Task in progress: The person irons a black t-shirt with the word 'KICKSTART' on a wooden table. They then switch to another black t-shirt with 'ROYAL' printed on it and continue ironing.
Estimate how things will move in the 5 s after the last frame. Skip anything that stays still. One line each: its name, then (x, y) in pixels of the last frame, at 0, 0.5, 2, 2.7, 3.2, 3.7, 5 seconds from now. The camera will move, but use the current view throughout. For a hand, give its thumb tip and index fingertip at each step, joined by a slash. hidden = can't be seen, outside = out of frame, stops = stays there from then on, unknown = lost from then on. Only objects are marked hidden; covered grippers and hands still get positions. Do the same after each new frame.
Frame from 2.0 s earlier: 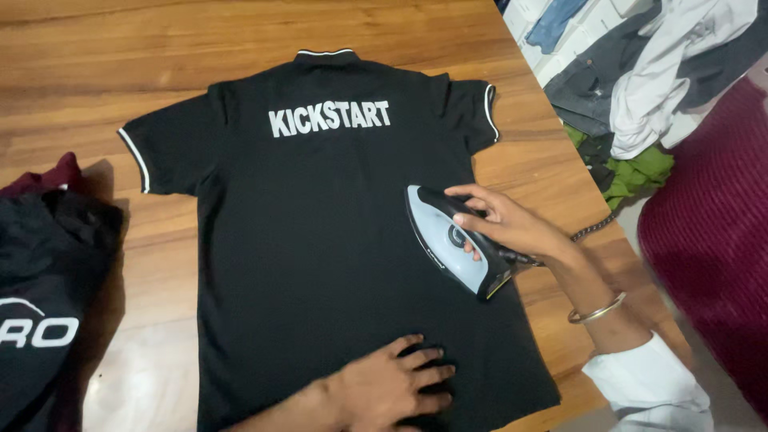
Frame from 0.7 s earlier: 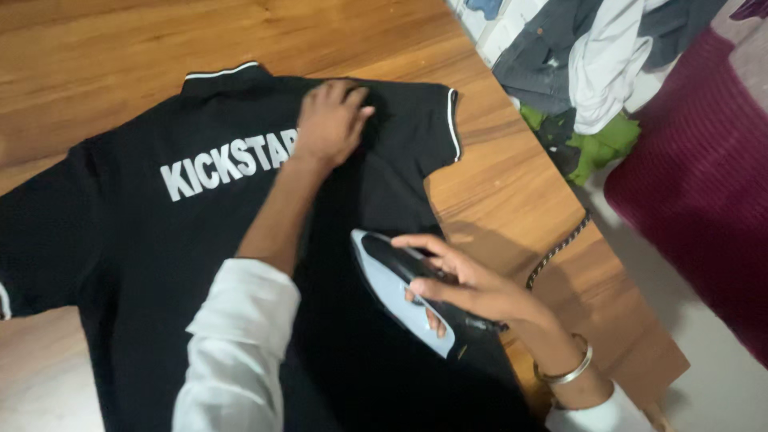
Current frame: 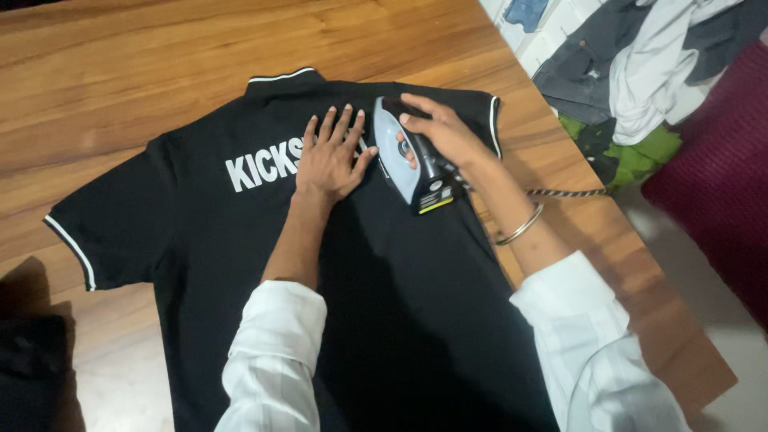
black and light blue iron: (410, 156) (403, 139) (484, 108) (469, 127) (478, 112) (488, 124) (519, 68)
left hand: (374, 147)/(360, 110) (375, 146)/(354, 112) (370, 155)/(348, 115) (370, 153)/(349, 113) (369, 152)/(348, 114) (368, 152)/(346, 114) (358, 149)/(335, 111)
right hand: (404, 120)/(400, 98) (394, 103)/(383, 84) (482, 61)/(476, 55) (458, 104)/(450, 83) (468, 81)/(465, 63) (474, 100)/(466, 74) (524, 76)/(549, 41)

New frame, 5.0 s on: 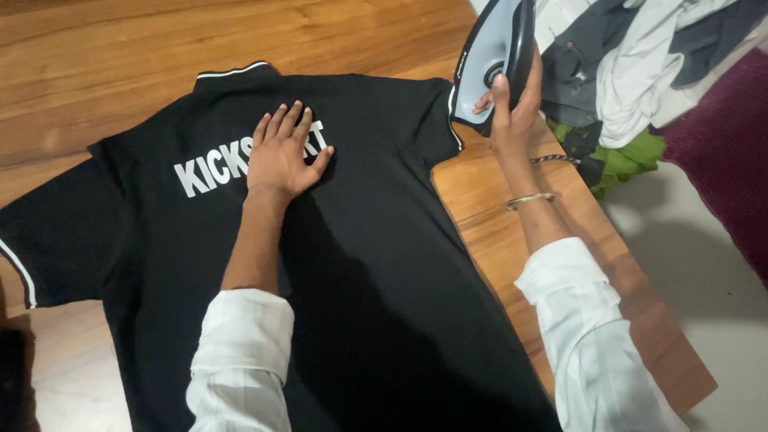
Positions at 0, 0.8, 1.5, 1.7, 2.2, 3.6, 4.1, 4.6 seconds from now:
black and light blue iron: (494, 66) (514, 102) (513, 115) stops
black KICKSTART polo shirt: (306, 258) (306, 258) (290, 250) (286, 255) (281, 276) outside outside outside
left hand: (329, 148)/(306, 108) (324, 156)/(304, 115) (113, 154)/(60, 159) (113, 158)/(82, 160) (97, 175)/(100, 178) (447, 379)/(474, 300) outside (614, 408)/(621, 316)
right hand: (499, 75)/(527, 38) (501, 138)/(554, 105) (364, 125)/(371, 113) (335, 108)/(353, 93) (332, 116)/(335, 113) outside outside outside

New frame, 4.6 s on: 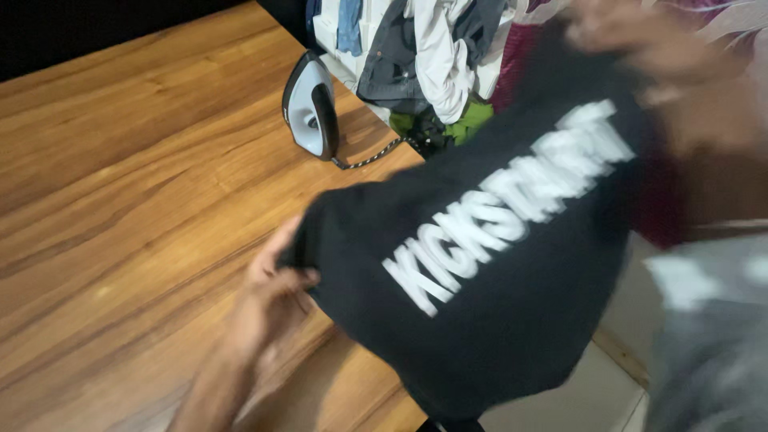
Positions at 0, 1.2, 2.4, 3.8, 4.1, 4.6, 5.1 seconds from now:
black KICKSTART polo shirt: (504, 258) (374, 257) (397, 262) (346, 307) stops
left hand: (309, 285)/(318, 217) (317, 256)/(314, 215) (322, 265)/(315, 229) (74, 369)/(46, 344) outside outside (124, 313)/(114, 287)
right hand: (526, 95)/(508, 82) (379, 181)/(372, 157) (389, 189)/(389, 150) (116, 373)/(104, 322) (124, 372)/(112, 322) (129, 378)/(113, 324) (223, 302)/(211, 282)

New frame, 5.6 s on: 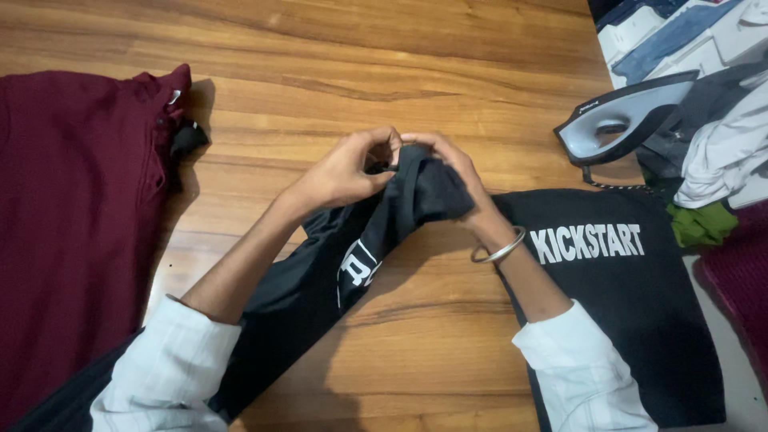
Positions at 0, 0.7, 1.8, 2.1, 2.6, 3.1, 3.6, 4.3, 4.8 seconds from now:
black ROYAL t-shirt: (312, 294) (323, 283) (372, 235) (396, 244) (395, 265) (384, 112) (373, 119) (372, 124) (370, 98)
left hand: (393, 177)/(396, 160) (378, 163)/(390, 147) (187, 100)/(188, 128) (160, 175)/(164, 176) (205, 203)/(207, 189) (340, 47)/outside (317, 78)/(297, 65) (291, 35)/(272, 6) outside
right hand: (412, 171)/(409, 145) (456, 182)/(458, 163) (584, 215)/(579, 195) (661, 214)/(653, 211) (651, 207)/(649, 189) (468, 60)/(485, 19) (451, 78)/(469, 59) (473, 50)/(498, 37) (456, 27)/(483, 11)

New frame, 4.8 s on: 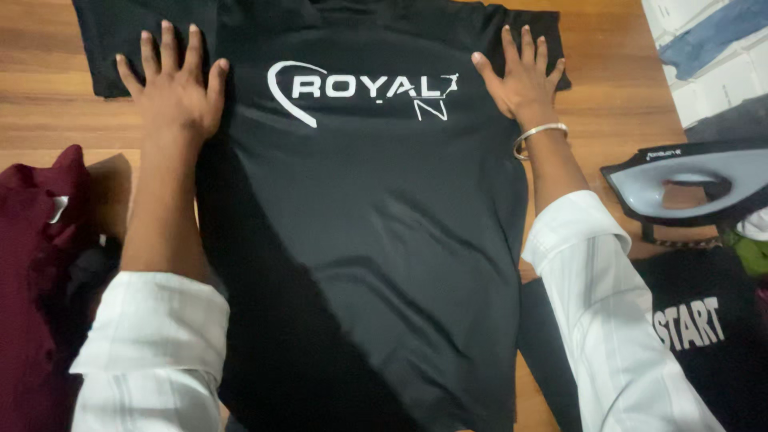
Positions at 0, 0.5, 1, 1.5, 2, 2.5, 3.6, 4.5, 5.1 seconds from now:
black ROYAL t-shirt: (366, 198) (378, 186) (360, 196) (365, 194) (356, 208) (367, 234) (358, 201) (329, 193) (343, 250)
left hand: (221, 63)/(191, 26) (215, 52)/(218, 38) (451, 389)/(446, 354) (384, 278)/(394, 285) (328, 363)/(346, 327) outside/(243, 420) (264, 202)/(240, 153) (270, 365)/(258, 301) outside/(254, 422)
right hand: (475, 59)/(511, 26) (480, 46)/(497, 21) (445, 193)/(448, 126) (425, 341)/(462, 286) (575, 280)/(555, 270) (570, 352)/(538, 330) (446, 182)/(466, 129) (414, 351)/(421, 273) outside/(512, 417)

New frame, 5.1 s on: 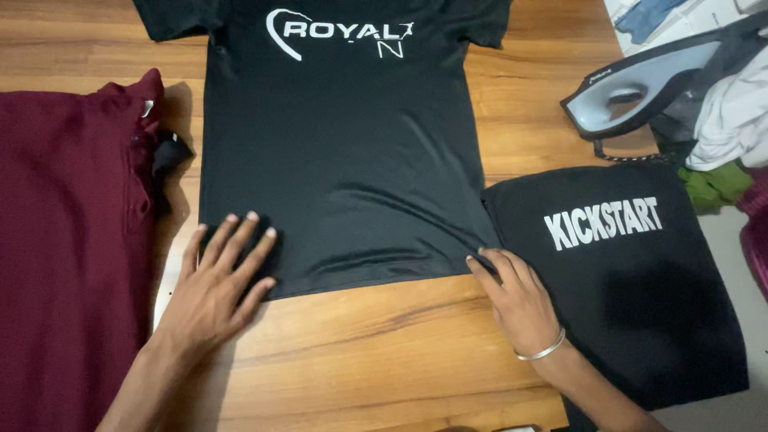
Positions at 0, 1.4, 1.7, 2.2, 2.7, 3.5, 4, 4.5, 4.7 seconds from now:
black and light blue iron: (631, 91) (631, 91) (631, 91) (631, 91) (631, 91) (631, 91) (646, 77) (628, 66) (633, 57)
black ROYAL t-shirt: (342, 132) (351, 176) (348, 170) stops
left hand: (273, 285)/(272, 237) (363, 340)/(362, 287) (347, 316)/(324, 265) (341, 342)/(298, 289) (410, 343)/(395, 282) (434, 330)/(435, 283) (440, 147)/(439, 106) (449, 54)/(437, 23) (457, 46)/(443, 13)
right hand: (497, 289)/(472, 256) (433, 343)/(421, 286) (432, 325)/(432, 269) (438, 341)/(443, 277) (445, 349)/(451, 280) (603, 127)/(686, 103) (633, 104)/(661, 91) (638, 87)/(655, 73) (643, 80)/(658, 63)

